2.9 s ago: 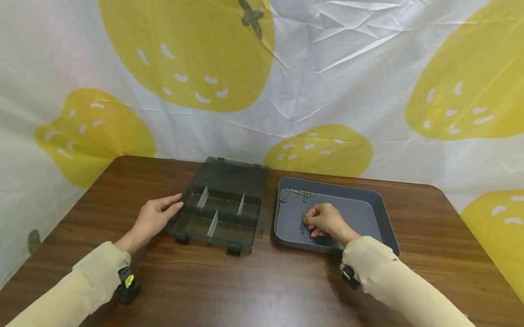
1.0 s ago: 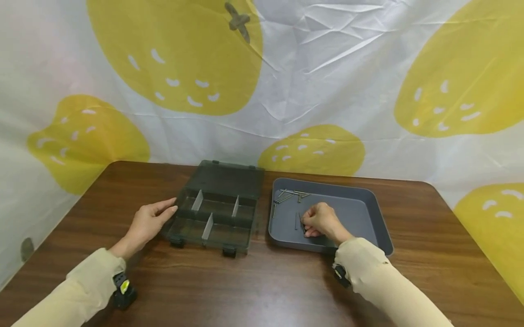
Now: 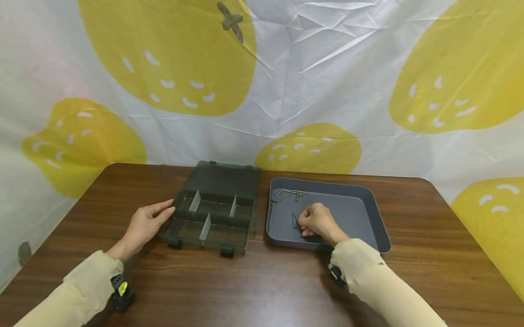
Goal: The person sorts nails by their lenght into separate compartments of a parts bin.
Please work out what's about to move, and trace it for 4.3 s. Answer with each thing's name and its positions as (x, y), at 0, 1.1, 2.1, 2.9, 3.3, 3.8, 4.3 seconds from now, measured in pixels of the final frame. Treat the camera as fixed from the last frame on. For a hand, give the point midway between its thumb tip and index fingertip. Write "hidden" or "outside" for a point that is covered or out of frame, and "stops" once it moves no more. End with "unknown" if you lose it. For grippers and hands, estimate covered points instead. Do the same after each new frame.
long silver nail: (296, 219) (296, 219) (296, 218) (300, 218) (302, 212) (288, 203) (256, 196)
right hand: (302, 221) (301, 221) (302, 221) (301, 217) (302, 213) (289, 202) (259, 194)

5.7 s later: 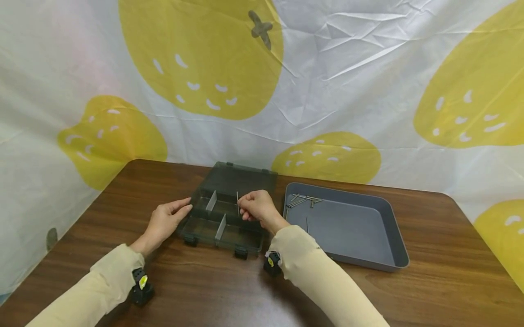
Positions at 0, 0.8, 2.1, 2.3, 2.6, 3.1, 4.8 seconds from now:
long silver nail: (237, 203) (230, 205) (222, 212) stops
right hand: (243, 201) (244, 201) (310, 217) (310, 220) (310, 223) (309, 225) (305, 231)

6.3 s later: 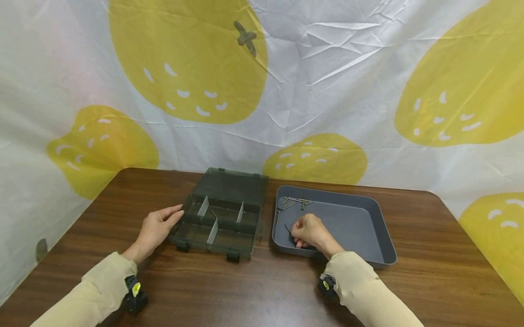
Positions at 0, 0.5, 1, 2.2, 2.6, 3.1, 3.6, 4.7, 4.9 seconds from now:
long silver nail: (288, 230) (288, 230) (289, 230) (285, 215) (267, 207) (248, 202) (236, 202) (224, 208) (219, 217)
right hand: (294, 230) (294, 230) (294, 230) (287, 216) (270, 208) (251, 202) (240, 202) (234, 206) (234, 206)

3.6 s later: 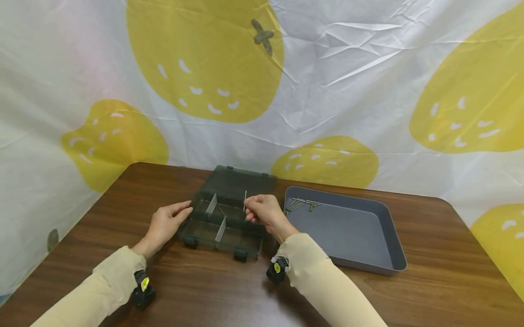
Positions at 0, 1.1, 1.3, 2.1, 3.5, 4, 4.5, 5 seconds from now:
long silver nail: (245, 202) (232, 207) (227, 215) stops
right hand: (248, 201) (243, 205) (243, 205) (275, 188) (317, 190) (316, 197) (312, 199) (310, 200)

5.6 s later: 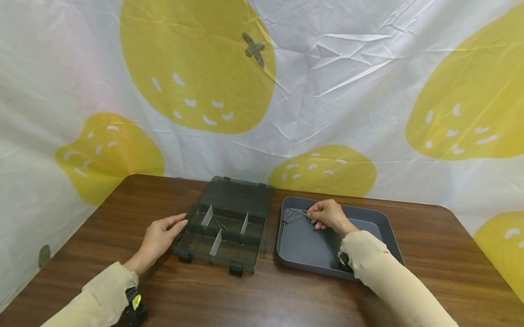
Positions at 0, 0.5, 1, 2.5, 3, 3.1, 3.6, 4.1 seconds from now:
long silver nail: (300, 212) (300, 214) (299, 216) (302, 206) (299, 201) (297, 200) (286, 194) (260, 192)
right hand: (308, 211) (308, 215) (307, 217) (310, 210) (307, 205) (305, 205) (293, 198) (270, 199)

